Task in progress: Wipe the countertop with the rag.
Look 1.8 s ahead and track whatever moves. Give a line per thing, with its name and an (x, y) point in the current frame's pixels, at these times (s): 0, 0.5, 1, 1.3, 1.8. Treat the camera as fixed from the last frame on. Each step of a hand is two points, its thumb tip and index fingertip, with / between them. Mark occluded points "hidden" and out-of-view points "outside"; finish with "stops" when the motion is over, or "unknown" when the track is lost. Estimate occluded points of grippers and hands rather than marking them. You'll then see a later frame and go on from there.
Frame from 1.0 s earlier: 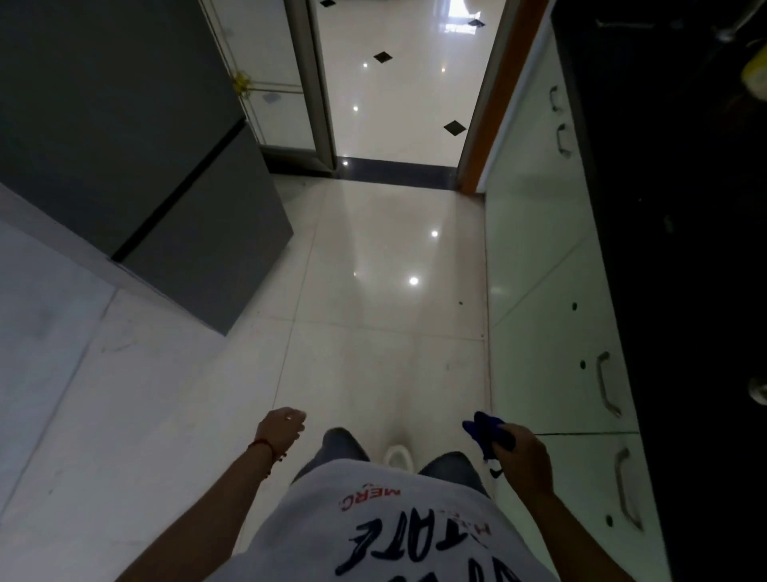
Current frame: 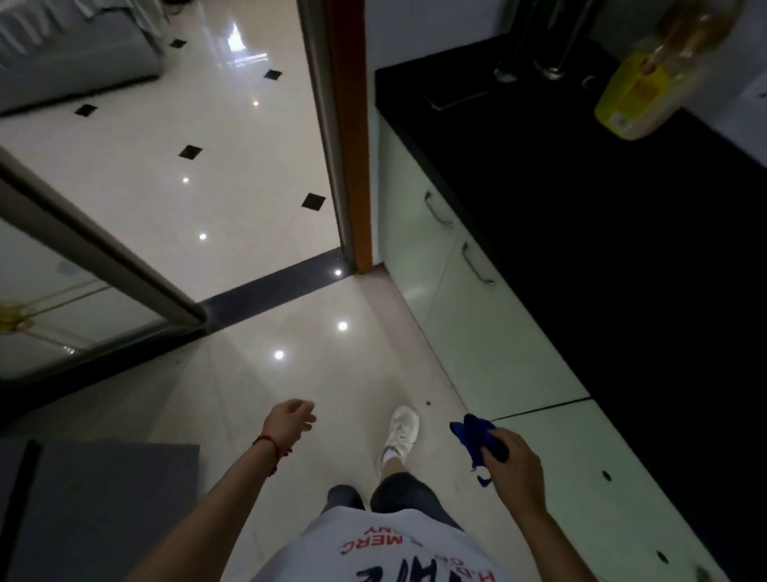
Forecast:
blue rag: (477, 439) (512, 275) (586, 224) (617, 202) (679, 167)
left hand: (312, 404)/(314, 408) (419, 251)/(419, 254) (529, 182)/(527, 183) (539, 181)/(532, 190) (539, 184)/(537, 187)
right hand: (485, 444)/(480, 433) (517, 288)/(531, 271) (586, 229)/(609, 226) (620, 205)/(641, 206) (672, 171)/(691, 168)

